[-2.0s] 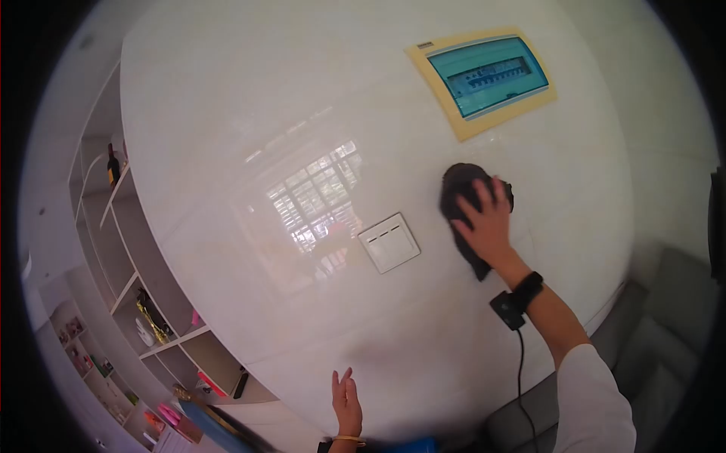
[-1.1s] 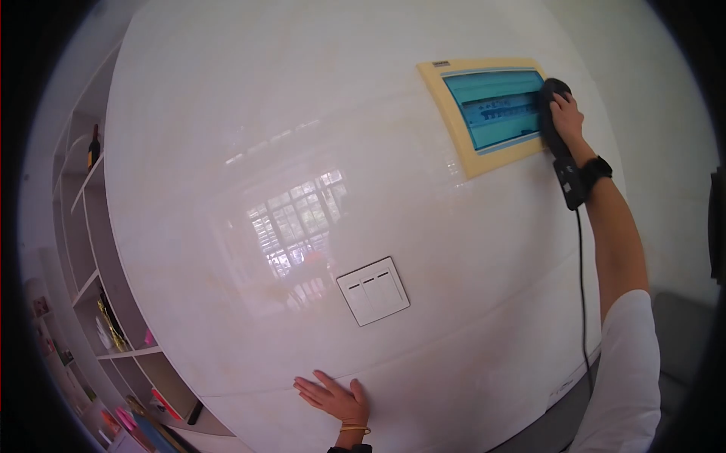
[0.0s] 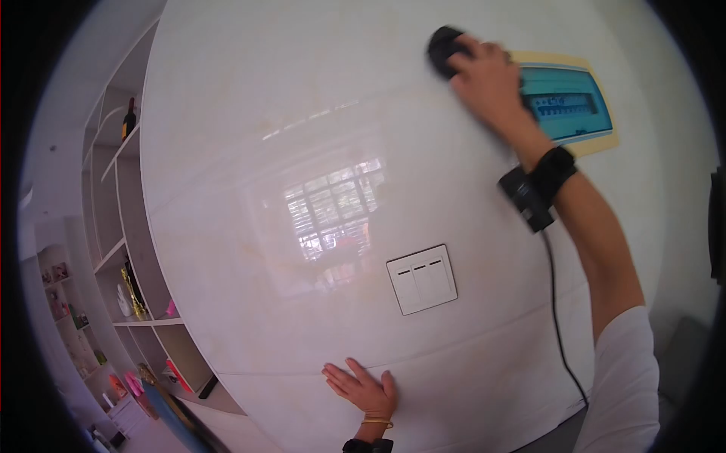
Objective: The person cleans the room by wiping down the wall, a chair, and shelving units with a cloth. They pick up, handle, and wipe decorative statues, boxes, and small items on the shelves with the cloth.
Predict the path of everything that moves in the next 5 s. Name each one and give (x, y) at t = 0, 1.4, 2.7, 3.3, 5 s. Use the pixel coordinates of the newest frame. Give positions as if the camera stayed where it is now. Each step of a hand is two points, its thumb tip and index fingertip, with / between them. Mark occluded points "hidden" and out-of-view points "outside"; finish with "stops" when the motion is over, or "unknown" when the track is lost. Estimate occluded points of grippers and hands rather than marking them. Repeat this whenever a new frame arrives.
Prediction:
dark gray cloth: (451, 54) (198, 118) (223, 279) (366, 444) (523, 416)
left hand: (383, 369)/(346, 355) (326, 395)/(308, 376) (316, 446)/(311, 431) outside outside
right hand: (460, 75)/(454, 58) (204, 139)/(196, 127) (230, 278)/(219, 274) outside/(367, 451) (520, 424)/(520, 417)

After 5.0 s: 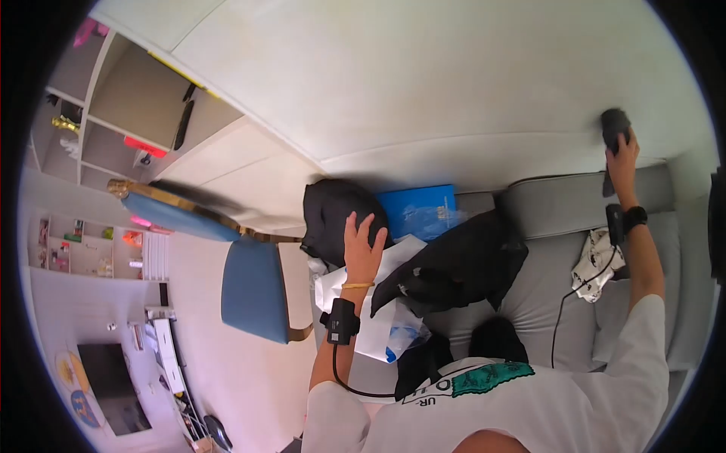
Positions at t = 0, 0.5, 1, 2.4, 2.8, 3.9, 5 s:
dark gray cloth: (615, 134) (443, 157) (627, 143) (410, 170) (511, 77) (344, 264) (419, 413)
black zippered bag: (338, 217) (338, 217) (338, 217) (340, 247) (330, 236) stops
left hand: (385, 233)/(373, 217) (381, 159)/(363, 117) (475, 32)/outside (362, 279)/(337, 262) (371, 266)/(341, 248) (352, 439)/(345, 438) (408, 448)/(402, 446)
right hand: (610, 143)/(612, 134) (454, 164)/(469, 148) (637, 130)/(632, 130) (420, 181)/(417, 180) (522, 109)/(516, 102) (359, 267)/(334, 255) (419, 408)/(413, 411)

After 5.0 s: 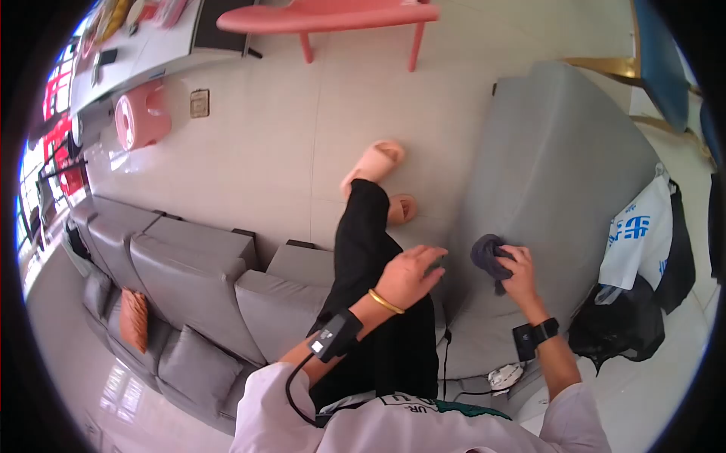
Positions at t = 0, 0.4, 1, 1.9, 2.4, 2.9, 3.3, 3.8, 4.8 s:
dark gray cloth: (491, 257) (488, 187) (490, 142) (579, 283) (462, 364) (457, 343) (490, 337) (555, 180) hidden
left hand: (439, 268)/(442, 249) (396, 264)/(399, 250) (375, 251)/(374, 241) (372, 259)/(372, 252) (385, 303)/(385, 295) (383, 304)/(383, 294) (415, 284)/(416, 270) (375, 126)/(366, 111) (417, 5)/(401, 27)
right hand: (509, 265)/(506, 254) (492, 195)/(489, 188) (495, 159)/(493, 152) (558, 303)/(562, 300) (469, 363)/(478, 356) (462, 343)/(458, 339) (502, 341)/(500, 327) (554, 180)/(557, 173) unknown

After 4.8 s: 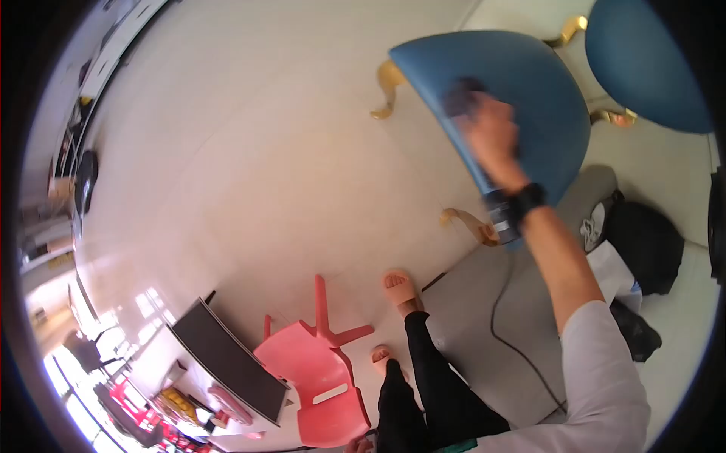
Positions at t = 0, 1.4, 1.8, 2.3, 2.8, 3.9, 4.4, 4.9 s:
dark gray cloth: (470, 104) (565, 130) (542, 33) (574, 126) (565, 131) (500, 115) (647, 145) hidden
left hand: (362, 438)/(364, 434) (449, 50)/(432, 28) (448, 58)/(434, 35) (453, 52)/(434, 35) (443, 62)/(432, 36) (535, 134)/(539, 108) (636, 106)/(627, 124) unknown
right hand: (473, 119)/(481, 109) (540, 143)/(556, 132) (539, 51)/(545, 46) (579, 131)/(588, 122) (541, 127)/(547, 108) (542, 150)/(543, 132) (660, 132)/(650, 114) unknown

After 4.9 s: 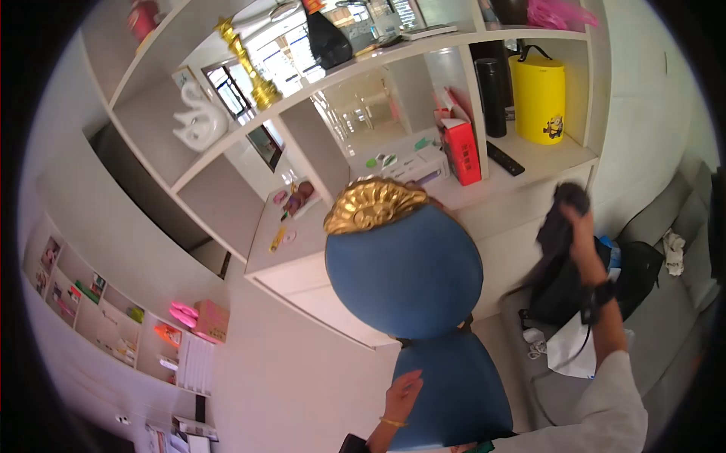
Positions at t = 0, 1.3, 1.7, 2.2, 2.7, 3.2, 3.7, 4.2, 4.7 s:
dark gray cloth: (561, 224) (536, 164) (520, 161) (552, 168) (582, 157) (567, 155) (561, 172) (534, 201) (466, 220)
black remote control: (504, 159) (504, 168) (501, 191) (485, 206) (513, 155) (508, 158) (511, 157) (502, 168) (502, 168)
left hand: (421, 379)/(420, 368) (498, 189)/(501, 169) (485, 209)/(489, 185) (479, 218)/(475, 197) (503, 171)/(505, 150) (514, 169)/(510, 150) (532, 169)/(521, 149) (423, 232)/(402, 207) (361, 238)/(326, 224)
right hand: (562, 206)/(565, 190) (532, 157)/(526, 141) (507, 165)/(496, 152) (541, 171)/(534, 153) (576, 158)/(572, 146) (570, 148)/(566, 135) (564, 173)/(563, 161) (536, 203)/(534, 188) (467, 209)/(461, 189)

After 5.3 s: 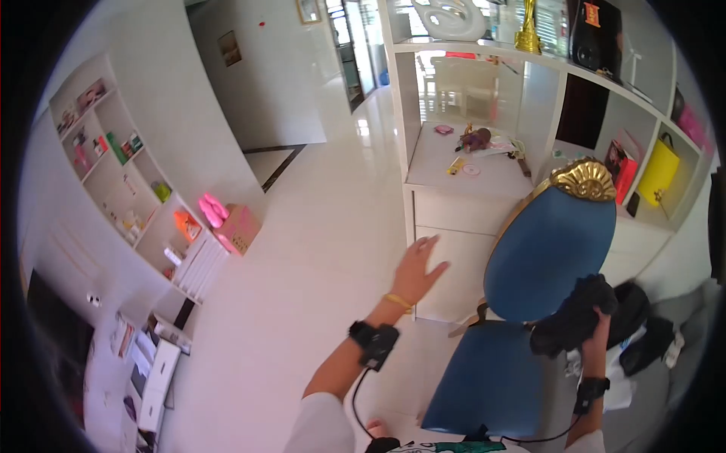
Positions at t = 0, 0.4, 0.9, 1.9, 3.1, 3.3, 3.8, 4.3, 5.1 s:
dark gray cloth: (574, 315) (481, 329) (540, 286) (495, 176) (493, 176) (511, 160) (500, 150) (495, 190) (480, 261)
small brown plush bear: (474, 139) (474, 139) (474, 139) (479, 133) (458, 137) (429, 141) (429, 141) (429, 141) (461, 150)
white pouch with pale yellow cord: (499, 147) (499, 147) (499, 147) (502, 141) (484, 132) (470, 139) (461, 139) (458, 140) (482, 142)
brown-handled tool: (522, 163) (522, 163) (522, 163) (522, 163) (502, 163) (477, 167) (471, 171) (470, 168) (512, 171)
left hand: (447, 262)/(435, 235) (316, 286)/(316, 269) (390, 228)/(394, 215) (495, 154)/(495, 136) (491, 160)/(496, 152) (468, 162)/(473, 154) (473, 183)/(479, 164) (475, 180)/(477, 163) (516, 177)/(512, 162)
right hand: (595, 303)/(593, 278) (505, 314)/(509, 296) (556, 277)/(560, 258) (500, 189)/(502, 162) (498, 191)/(502, 165) (517, 155)/(527, 137) (504, 133)/(504, 123) (502, 181)/(505, 166) (492, 252)/(493, 245)

